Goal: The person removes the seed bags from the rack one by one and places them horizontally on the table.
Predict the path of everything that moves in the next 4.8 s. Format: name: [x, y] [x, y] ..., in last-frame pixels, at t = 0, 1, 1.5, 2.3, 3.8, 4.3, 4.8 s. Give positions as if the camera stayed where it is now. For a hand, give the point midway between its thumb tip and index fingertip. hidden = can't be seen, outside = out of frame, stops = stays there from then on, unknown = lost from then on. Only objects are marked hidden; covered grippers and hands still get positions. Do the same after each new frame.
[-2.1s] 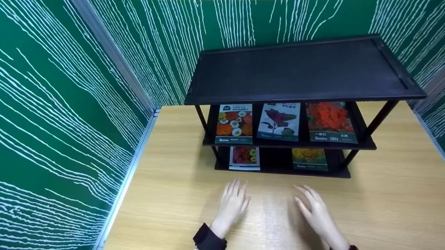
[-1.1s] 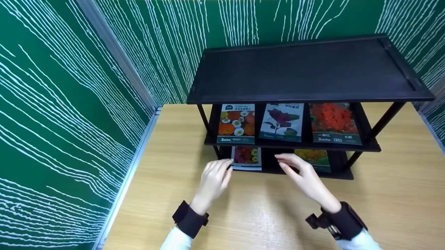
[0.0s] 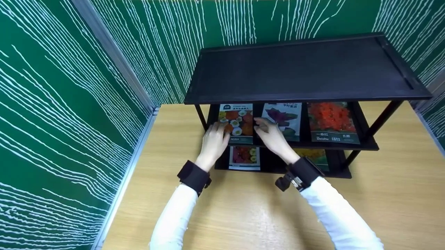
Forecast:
orange and white poppy seed packet: [236, 123] [237, 123] [239, 125] [243, 140] [239, 176] [238, 182] [235, 183]
left hand: [237, 125] [231, 121] [233, 122] [233, 137] [227, 174] [227, 179] [226, 181]
right hand: [264, 121] [263, 123] [268, 125] [272, 138] [269, 174] [266, 180] [261, 182]

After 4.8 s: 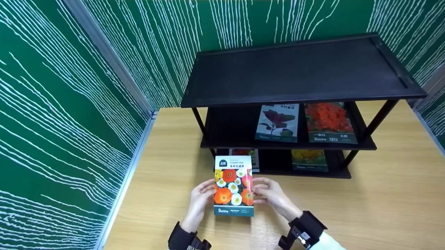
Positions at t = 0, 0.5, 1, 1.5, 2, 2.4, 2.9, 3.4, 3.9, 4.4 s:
orange and white poppy seed packet: [234, 185] [231, 188] [230, 189] [229, 192] [227, 195] [226, 197] stops
left hand: [225, 184] [223, 186] [223, 188] [221, 190] [220, 192] [221, 192] [219, 193] [219, 195] [219, 192] [227, 184]
right hand: [260, 184] [258, 186] [256, 188] [254, 190] [252, 194] [250, 195] [249, 197] [249, 197] [251, 198] [254, 195]

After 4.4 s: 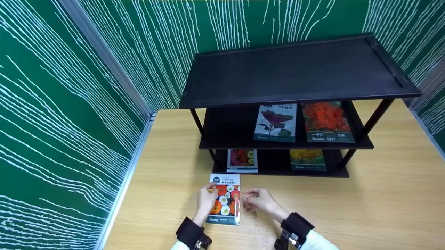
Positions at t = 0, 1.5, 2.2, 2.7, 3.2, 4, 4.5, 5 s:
left hand: [225, 185] [250, 156] [259, 132] [266, 120] [266, 116] [268, 120] stops
right hand: [253, 195] [282, 161] [295, 137] [299, 123] [305, 114] [306, 117] stops

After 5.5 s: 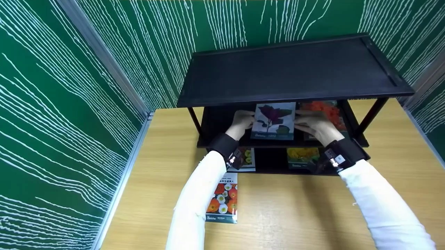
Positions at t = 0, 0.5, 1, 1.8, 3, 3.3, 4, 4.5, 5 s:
purple perilla leaf seed packet: [274, 117] [275, 120] [272, 130] [267, 146] [260, 175] [257, 182] [253, 189] [252, 191] [251, 193]
left hand: [263, 116] [264, 119] [261, 128] [255, 146] [248, 174] [247, 180] [244, 187] [244, 189] [243, 191]
right hand: [304, 114] [305, 118] [303, 128] [298, 143] [290, 171] [288, 178] [282, 187] [280, 188] [278, 191]

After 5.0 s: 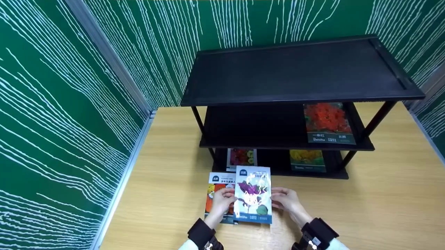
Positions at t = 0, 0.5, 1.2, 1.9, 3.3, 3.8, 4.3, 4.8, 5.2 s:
left hand: [244, 193] [245, 195] [245, 197] [246, 198] [259, 185] [269, 176] [283, 164] [297, 151] [305, 141]
right hand: [280, 193] [280, 196] [279, 198] [280, 198] [295, 185] [308, 175] [323, 161] [337, 146] [347, 134]

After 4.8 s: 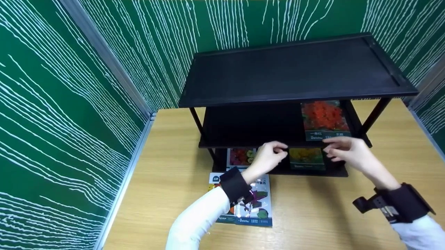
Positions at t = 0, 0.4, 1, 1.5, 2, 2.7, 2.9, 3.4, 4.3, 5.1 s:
red salvia flower seed packet: [325, 119] [325, 119] [325, 119] [324, 119] [324, 119] [321, 120] [318, 121] [315, 124] [311, 134] [308, 150]
left hand: [295, 149] [302, 139] [310, 125] [311, 120] [315, 118] [307, 122] [306, 122] [302, 124] [297, 134] [293, 151]
right hand: [335, 143] [344, 131] [351, 115] [351, 110] [351, 110] [354, 116] [350, 118] [347, 124] [344, 134] [343, 151]

